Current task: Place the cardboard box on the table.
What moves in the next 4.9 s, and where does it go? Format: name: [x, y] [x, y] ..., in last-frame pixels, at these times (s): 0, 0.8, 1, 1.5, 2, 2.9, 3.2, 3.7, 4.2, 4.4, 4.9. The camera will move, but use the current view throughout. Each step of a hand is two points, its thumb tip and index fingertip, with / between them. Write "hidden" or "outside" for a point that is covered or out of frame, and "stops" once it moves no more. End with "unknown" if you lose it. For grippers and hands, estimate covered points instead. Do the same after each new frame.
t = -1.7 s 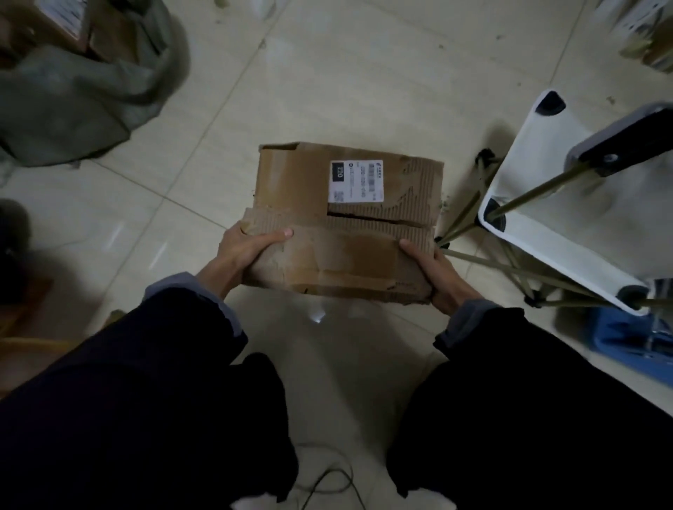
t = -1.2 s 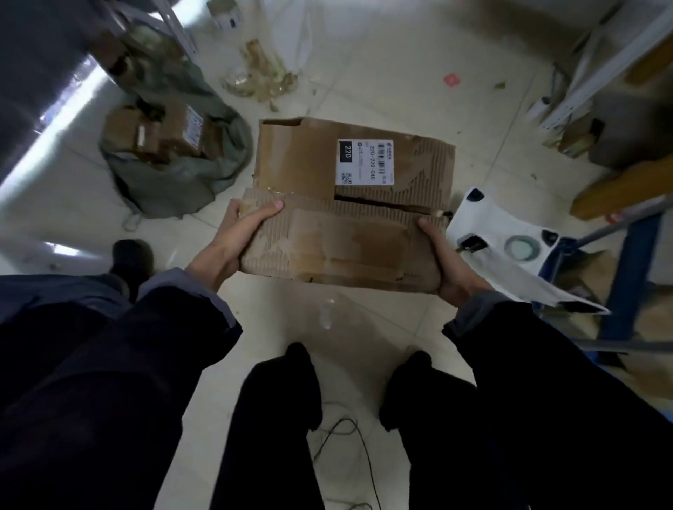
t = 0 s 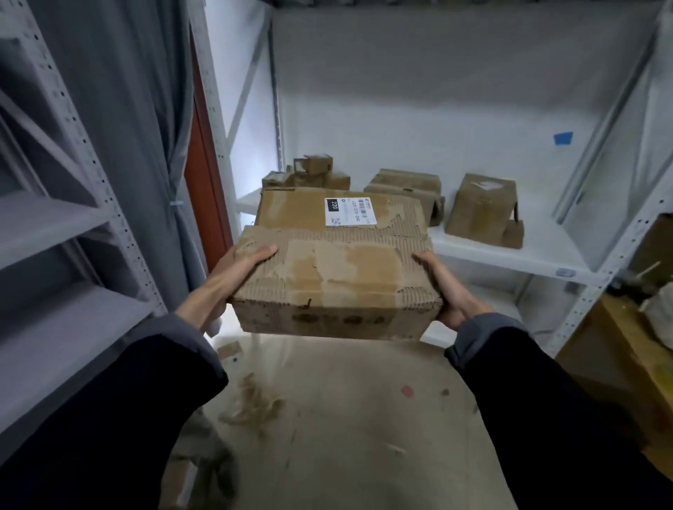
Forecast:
worn cardboard box with torn surface and label: [336, 263] [376, 218] [391, 206] [413, 190] [419, 189] [415, 194] [426, 197] [419, 197] [419, 187] [442, 178] [423, 200]
left hand: [280, 242]/[272, 240] [323, 168]/[323, 172] [340, 158]/[342, 163] [367, 134]/[368, 148] [385, 136]/[382, 150] [398, 151]/[404, 153] [399, 155]/[405, 162] [387, 159]/[389, 164] [357, 155]/[368, 169] [379, 178]/[383, 194] [385, 175]/[387, 182]
right hand: [416, 251]/[400, 265] [407, 184]/[397, 193] [424, 172]/[411, 182] [444, 147]/[431, 158] [443, 144]/[443, 159] [466, 161]/[459, 167] [476, 162]/[467, 170] [474, 165]/[459, 189] [468, 159]/[453, 166] [479, 154]/[462, 157] [468, 172]/[453, 180]

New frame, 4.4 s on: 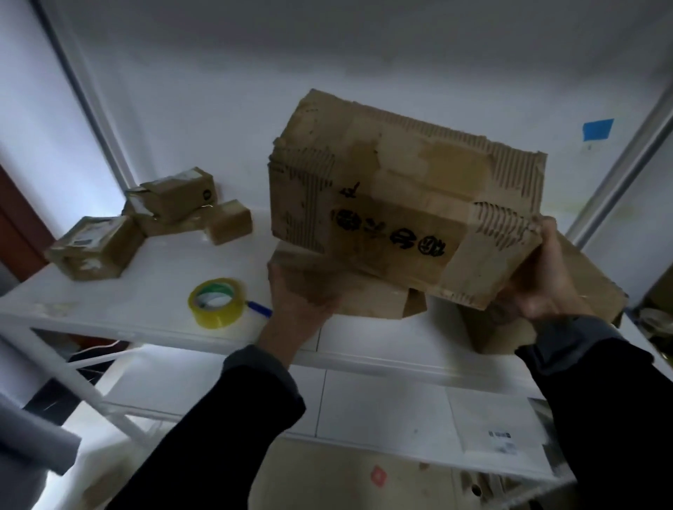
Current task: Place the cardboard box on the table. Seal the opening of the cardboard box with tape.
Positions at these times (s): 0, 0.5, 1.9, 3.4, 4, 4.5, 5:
worn cardboard box with torn surface and label: [405, 200] [378, 243] [481, 335] [519, 309] stops
yellow tape roll: [217, 302] [217, 302] [217, 302] [217, 302] [216, 298] [261, 307] [317, 322]
blue utility knife: [261, 309] [261, 309] [261, 309] [261, 309] [268, 313] [290, 307] [290, 307]
left hand: [292, 256]/[308, 274] [303, 263]/[312, 264] [460, 400]/[418, 360] [381, 325]/[361, 311] [239, 323]/[225, 300] [257, 323]/[250, 306] [314, 337]/[296, 298]
right hand: [527, 217]/[481, 218] [514, 277]/[460, 272] [639, 357]/[612, 367] [534, 387]/[511, 389] [279, 323]/[279, 309] [299, 318]/[293, 269] [318, 353]/[326, 319]

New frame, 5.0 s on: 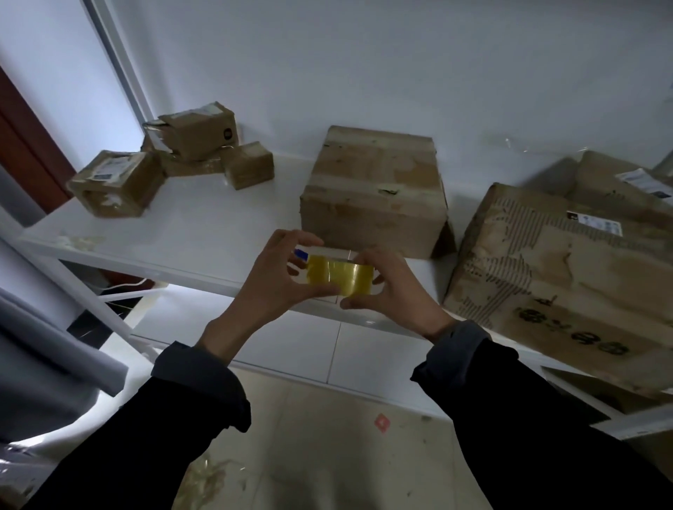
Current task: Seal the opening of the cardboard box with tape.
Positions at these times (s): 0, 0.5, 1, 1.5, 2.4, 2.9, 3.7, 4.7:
yellow tape roll: [340, 273] [420, 311] [454, 330] [472, 323] [434, 274] [332, 250] [281, 263] [283, 261]
blue utility knife: [302, 254] [302, 254] [302, 254] [302, 254] [302, 254] [302, 254] hidden [334, 249]
strip of clear tape: hidden hidden hidden hidden hidden [325, 209] [280, 223] [280, 224]
left hand: [336, 287]/[319, 246] [398, 295]/[398, 285] [417, 304]/[414, 302] [447, 276]/[453, 280] [424, 244]/[419, 243] [320, 197]/[322, 197] [276, 208]/[271, 208] [293, 250]/[275, 210]
right hand: [339, 304]/[349, 271] [405, 326]/[418, 295] [436, 333]/[441, 300] [455, 321]/[437, 295] [425, 271]/[420, 256] [333, 225]/[318, 241] [275, 247]/[275, 255] [338, 254]/[331, 246]

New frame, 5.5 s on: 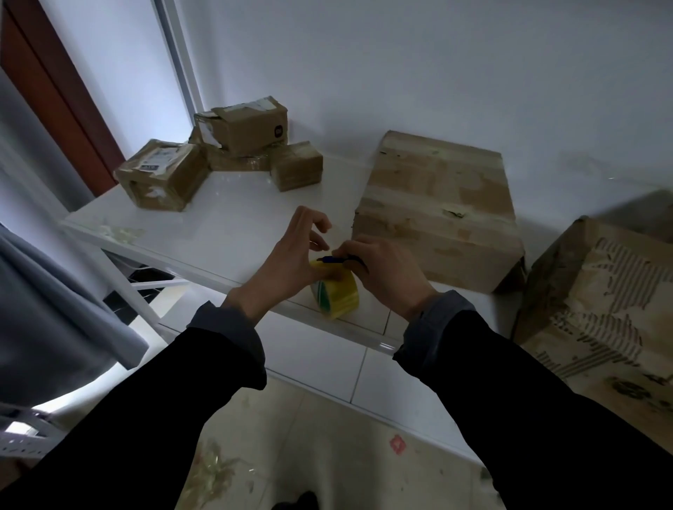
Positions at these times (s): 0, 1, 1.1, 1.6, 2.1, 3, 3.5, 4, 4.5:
blue utility knife: [342, 260] [356, 290] [357, 290] [357, 253] [337, 257] [340, 254] [388, 275] hidden hidden
strip of clear tape: [332, 242] [330, 244] [331, 244] [333, 238] [333, 239] [334, 237] [334, 236] [336, 236] [335, 200]
left hand: [344, 268]/[329, 227] [323, 221]/[320, 220] [331, 226]/[321, 219] [343, 277]/[329, 222] [343, 274]/[329, 223] [342, 272]/[329, 221] [345, 281]/[331, 222] [327, 246]/[332, 224] [323, 202]/[329, 187]
right hand: [342, 256]/[333, 250] [330, 287]/[331, 283] [330, 286]/[330, 285] [364, 259]/[353, 239] [347, 266]/[339, 254] [351, 266]/[342, 252] [389, 278]/[391, 273] [330, 255]/[328, 249] [330, 260]/[332, 257]

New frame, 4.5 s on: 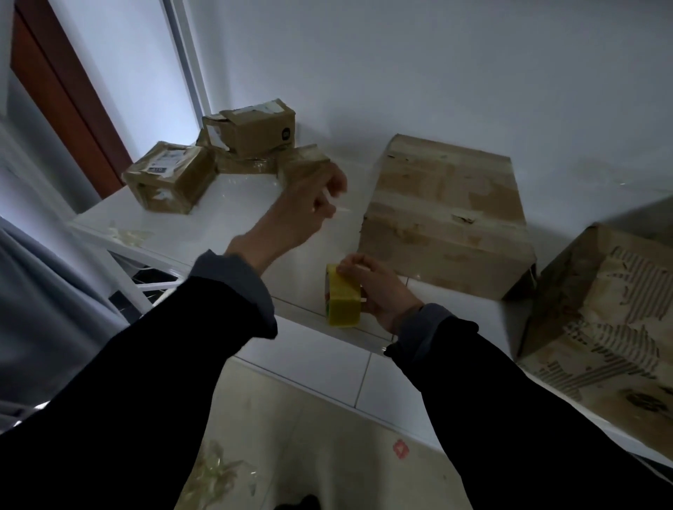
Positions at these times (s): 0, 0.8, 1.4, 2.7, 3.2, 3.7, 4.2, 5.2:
worn cardboard box with torn surface and label: [608, 331] [608, 331] [608, 331] [608, 331] [608, 331] [608, 331] outside outside
yellow tape roll: [343, 295] [343, 298] [353, 284] [337, 265] stops
strip of clear tape: [345, 205] [341, 221] [349, 205] [343, 203] [575, 238] outside outside outside
left hand: [332, 207]/[339, 193] [350, 266]/[335, 204] [346, 249]/[344, 187] [331, 205]/[322, 199] [564, 231]/[555, 223] outside outside outside
right hand: [338, 266]/[341, 263] [344, 270]/[342, 266] [349, 275]/[361, 263] [368, 212]/[359, 228] [578, 250]/[573, 248] outside outside outside

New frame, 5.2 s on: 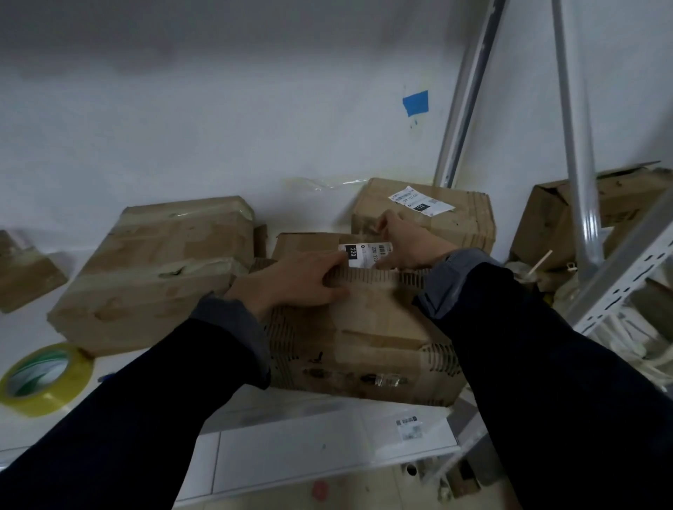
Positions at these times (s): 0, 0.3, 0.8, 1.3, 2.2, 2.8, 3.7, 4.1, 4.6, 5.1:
worn cardboard box with torn surface and label: [360, 321] [361, 319] [371, 338] [384, 335] [384, 317] [374, 329] [367, 324] [380, 331] [387, 351] [396, 383]
strip of clear tape: [376, 226] [365, 222] [375, 242] [375, 204] [375, 153] [383, 184] [392, 226] [421, 242] [439, 254] [463, 291]
left hand: [348, 288]/[348, 265] [351, 265]/[334, 277] [338, 338]/[330, 335] [347, 315]/[313, 290] [304, 275]/[304, 224] [347, 300]/[332, 289] [327, 364]/[348, 296] [283, 337]/[328, 288] [314, 345]/[284, 308] [359, 400]/[321, 318]
right hand: [374, 269]/[379, 231] [367, 258]/[373, 220] [378, 284]/[382, 245] [367, 290]/[366, 244] [388, 189]/[387, 159] [370, 252]/[376, 231] [385, 262]/[390, 216] [412, 281]/[419, 230] [424, 299]/[438, 251] [438, 340]/[458, 290]

